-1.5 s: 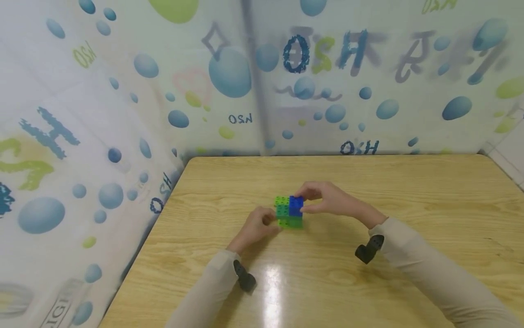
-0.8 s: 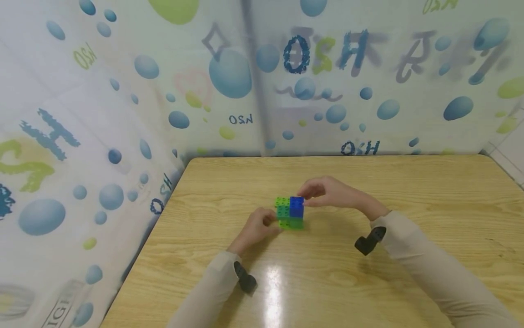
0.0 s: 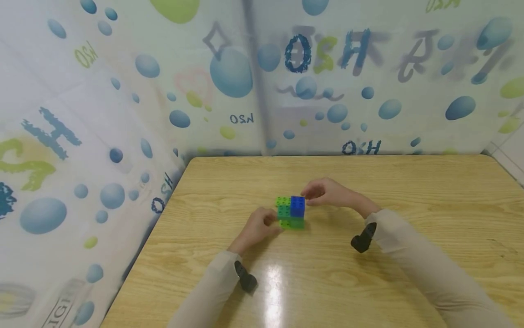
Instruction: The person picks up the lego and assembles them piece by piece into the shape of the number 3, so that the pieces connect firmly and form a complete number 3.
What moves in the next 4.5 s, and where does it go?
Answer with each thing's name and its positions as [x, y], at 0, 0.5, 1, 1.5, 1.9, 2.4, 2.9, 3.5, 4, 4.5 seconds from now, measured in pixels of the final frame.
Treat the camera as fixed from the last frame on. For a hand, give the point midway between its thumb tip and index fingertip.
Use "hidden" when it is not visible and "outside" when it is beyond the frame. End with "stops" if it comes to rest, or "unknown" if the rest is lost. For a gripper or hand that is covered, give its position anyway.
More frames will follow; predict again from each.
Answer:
flat lime green lego brick: [288, 200] [288, 200] [288, 200] [288, 200] [288, 200] [288, 200] [288, 200] [289, 200] [290, 199] [295, 189]
right hand: [300, 200] [295, 202] [291, 202] [290, 200] [290, 200] [290, 200] [289, 200] [290, 200] [291, 200] [294, 190]

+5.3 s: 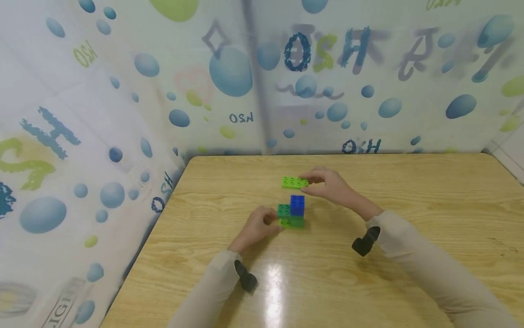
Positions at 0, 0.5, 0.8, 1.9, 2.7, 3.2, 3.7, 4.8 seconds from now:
flat lime green lego brick: [296, 182] [293, 185] [291, 188] [290, 197] stops
right hand: [296, 183] [294, 186] [293, 189] [291, 198] stops

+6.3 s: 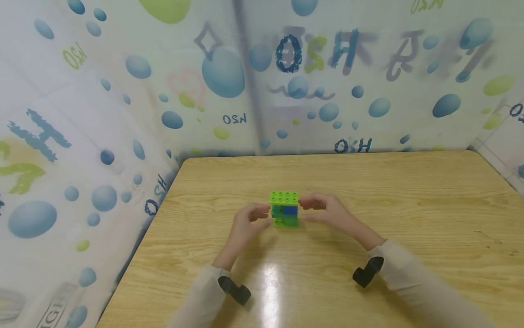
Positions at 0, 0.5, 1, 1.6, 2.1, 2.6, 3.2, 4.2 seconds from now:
flat lime green lego brick: [284, 198] [284, 198] [284, 198] [284, 196] [284, 190] [286, 185] stops
green and blue lego assembly: [285, 214] [285, 214] [285, 214] [286, 213] [287, 210] [288, 208] [288, 203] [288, 203]
left hand: [267, 214] [269, 215] [269, 214] [270, 213] [270, 209] [273, 204] stops

